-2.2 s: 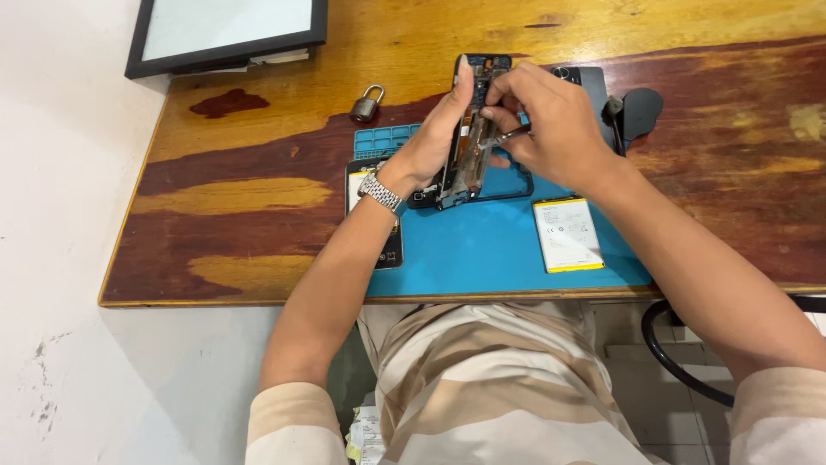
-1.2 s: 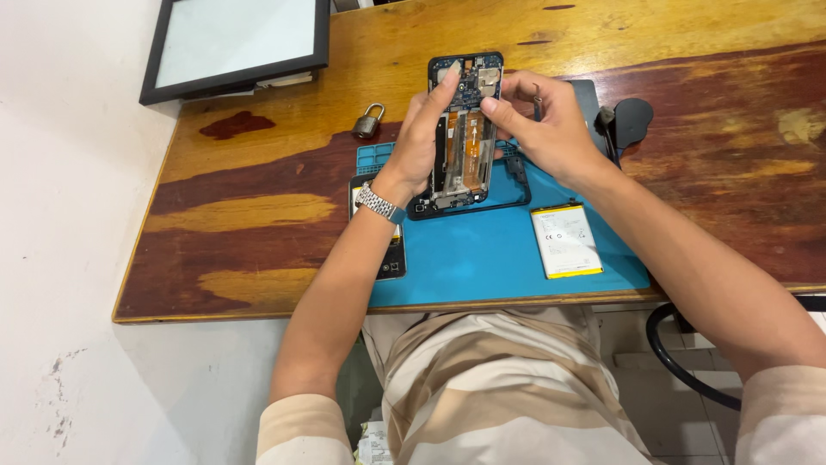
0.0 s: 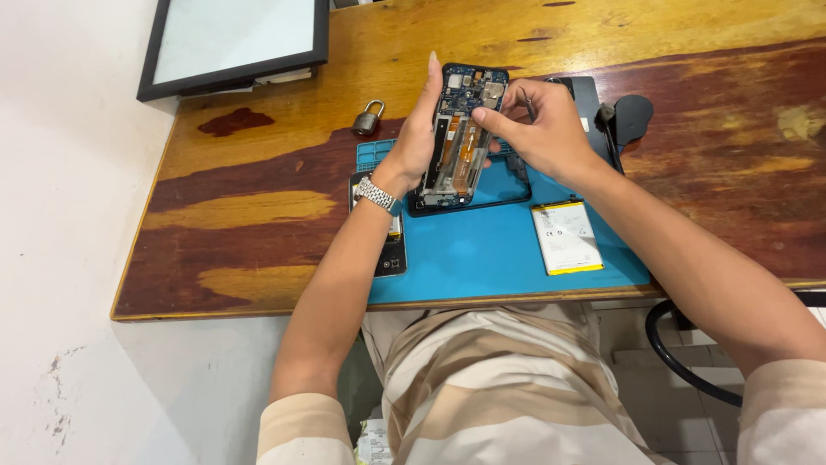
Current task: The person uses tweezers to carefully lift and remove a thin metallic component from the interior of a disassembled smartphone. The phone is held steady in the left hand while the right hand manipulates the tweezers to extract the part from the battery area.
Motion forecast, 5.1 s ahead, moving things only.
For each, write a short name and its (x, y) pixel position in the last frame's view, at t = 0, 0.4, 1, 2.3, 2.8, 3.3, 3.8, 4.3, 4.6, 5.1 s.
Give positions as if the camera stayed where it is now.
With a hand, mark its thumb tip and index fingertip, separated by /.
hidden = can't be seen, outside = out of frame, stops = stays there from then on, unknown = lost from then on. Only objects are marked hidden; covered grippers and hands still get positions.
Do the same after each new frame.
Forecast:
disassembled smartphone with exposed circuit board: (462, 137) (476, 137) (482, 138) (433, 101) (427, 99) (436, 104) (431, 101) (433, 102) (431, 102) (438, 105)
metal tweezers: (529, 108) (545, 109) (547, 107) (507, 132) (501, 128) (502, 125) (496, 118) stops
left hand: (427, 68)/(498, 96) (430, 71)/(505, 93) (429, 79)/(512, 89) (365, 50)/(449, 33) (379, 53)/(440, 36) (394, 54)/(453, 41) (389, 55)/(440, 38) (390, 56)/(442, 38) (391, 57)/(442, 40) (403, 56)/(454, 42)
right hand: (482, 114)/(494, 121) (489, 112)/(522, 111) (491, 115)/(529, 113) (478, 122)/(488, 103) (470, 140)/(493, 121) (484, 129)/(492, 115) (482, 120)/(487, 110) (477, 120)/(490, 121) (476, 120)/(487, 123) (482, 111)/(493, 117)

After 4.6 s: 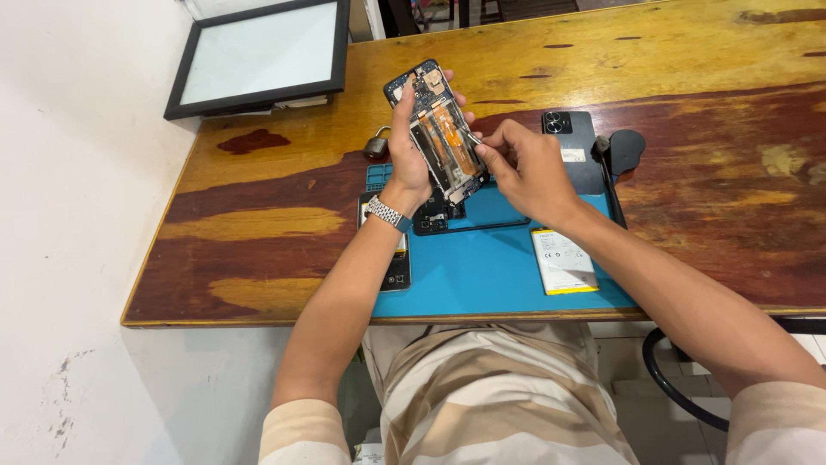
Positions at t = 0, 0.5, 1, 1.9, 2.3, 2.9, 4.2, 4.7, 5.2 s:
disassembled smartphone with exposed circuit board: (438, 130) (444, 133) (440, 132) (441, 131) (437, 129) (464, 150) (461, 145) (442, 133) (413, 123)
metal tweezers: (493, 149) (495, 143) (497, 144) (498, 144) (498, 145) (502, 140) (505, 142) (498, 140) (506, 164)
left hand: (402, 88)/(449, 74) (413, 88)/(460, 76) (409, 86)/(455, 75) (410, 86)/(456, 74) (407, 85)/(453, 74) (447, 98)/(487, 98) (450, 97)/(483, 92) (424, 88)/(458, 76) (393, 81)/(403, 71)
right hand: (479, 148)/(490, 151) (485, 140)/(495, 146) (485, 143)/(498, 147) (485, 142)/(498, 148) (484, 142)/(498, 148) (483, 146)/(496, 139) (495, 144)/(504, 145) (498, 147)/(500, 146) (502, 175)/(497, 161)

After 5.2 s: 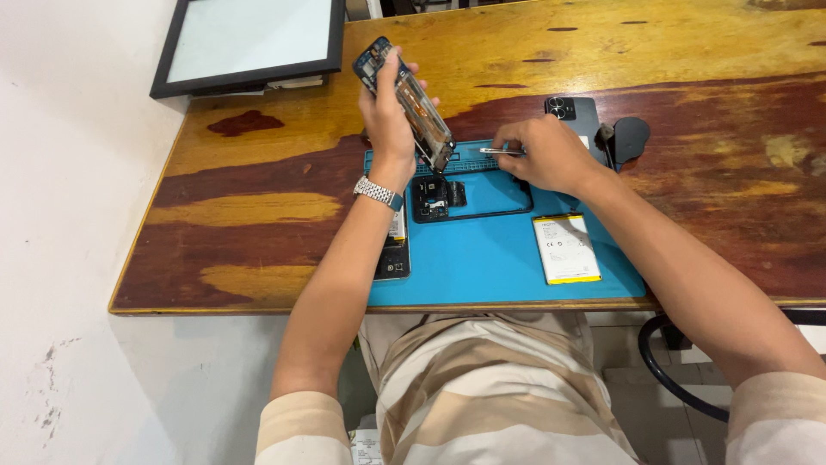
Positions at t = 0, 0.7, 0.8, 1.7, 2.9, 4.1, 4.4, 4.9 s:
disassembled smartphone with exposed circuit board: (410, 107) (409, 105) (414, 104) (421, 109) (444, 121) stops
metal tweezers: (505, 151) (489, 118) (494, 140) (486, 143) (489, 153) (489, 158) stops
left hand: (391, 63)/(401, 52) (350, 68)/(400, 44) (346, 70)/(410, 43) (353, 73)/(423, 41) (409, 81)/(466, 56) stops
right hand: (501, 163)/(495, 148) (495, 119)/(502, 125) (481, 141)/(484, 141) (476, 148)/(476, 138) (472, 153)/(483, 157) (465, 158)/(493, 173) stops

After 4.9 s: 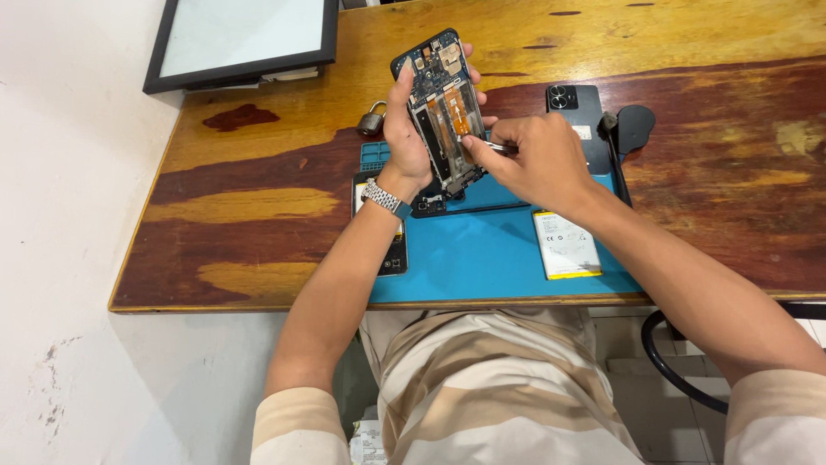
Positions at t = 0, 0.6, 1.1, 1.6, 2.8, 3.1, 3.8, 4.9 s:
disassembled smartphone with exposed circuit board: (443, 112) (443, 113) (442, 111) (438, 107) (418, 98) (412, 98) (438, 113) (434, 105)
metal tweezers: (496, 146) (497, 144) (473, 177) (471, 175) (461, 188) (455, 188) (465, 161) (496, 142)
left hand: (401, 69)/(466, 46) (405, 72)/(467, 49) (422, 77)/(465, 46) (430, 115)/(458, 45) (404, 113)/(419, 32) (368, 79)/(413, 31) (430, 74)/(470, 52) (398, 53)/(460, 39)
right hand: (470, 144)/(495, 160) (468, 139)/(496, 155) (455, 199)/(438, 148) (459, 185)/(450, 149) (450, 197)/(438, 172) (447, 190)/(438, 168) (463, 169)/(458, 157) (478, 155)/(495, 148)

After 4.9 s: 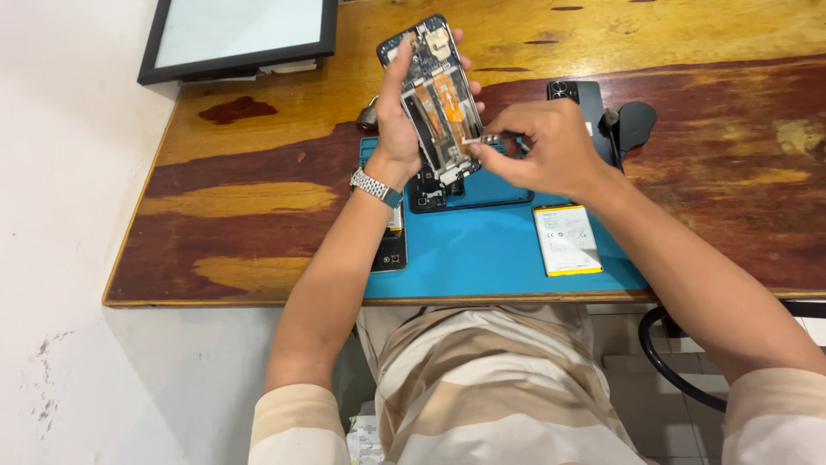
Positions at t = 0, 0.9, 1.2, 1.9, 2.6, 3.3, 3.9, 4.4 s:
left hand: (398, 47)/(461, 33) (384, 48)/(452, 27) (384, 50)/(454, 28) (387, 48)/(461, 31) (396, 48)/(469, 36) (395, 51)/(469, 33) (397, 51)/(471, 34) (412, 60)/(474, 38)
right hand: (478, 151)/(495, 144) (475, 149)/(489, 140) (474, 153)/(490, 145) (474, 150)/(493, 150) (482, 131)/(503, 157) (483, 146)/(500, 155) stops

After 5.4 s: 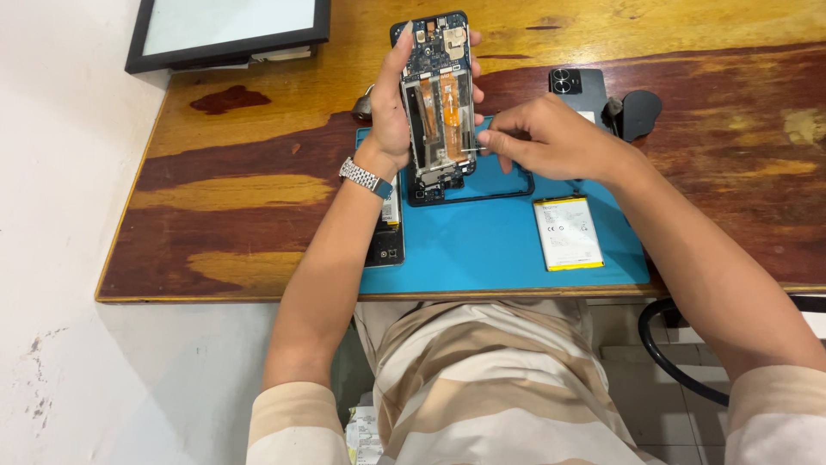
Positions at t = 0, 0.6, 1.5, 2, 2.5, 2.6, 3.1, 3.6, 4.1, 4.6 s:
disassembled smartphone with exposed circuit board: (435, 99) (461, 145) (458, 154) (457, 154) (459, 153) stops
metal tweezers: (488, 147) (498, 172) (497, 158) (487, 152) (489, 149) (493, 146) (512, 157) stops
left hand: (397, 39)/(475, 36) (450, 72)/(502, 67) (453, 82)/(500, 85) (465, 91)/(497, 88) (466, 90)/(499, 87) (468, 90)/(499, 87) (466, 87)/(501, 88) (471, 87)/(503, 86) stops
right hand: (483, 140)/(502, 163) (513, 184)/(513, 185) (500, 177)/(496, 171) (486, 166)/(475, 166) (484, 169)/(476, 173) (490, 165)/(478, 170) (487, 194)/(487, 187) (487, 189)/(478, 179) stops

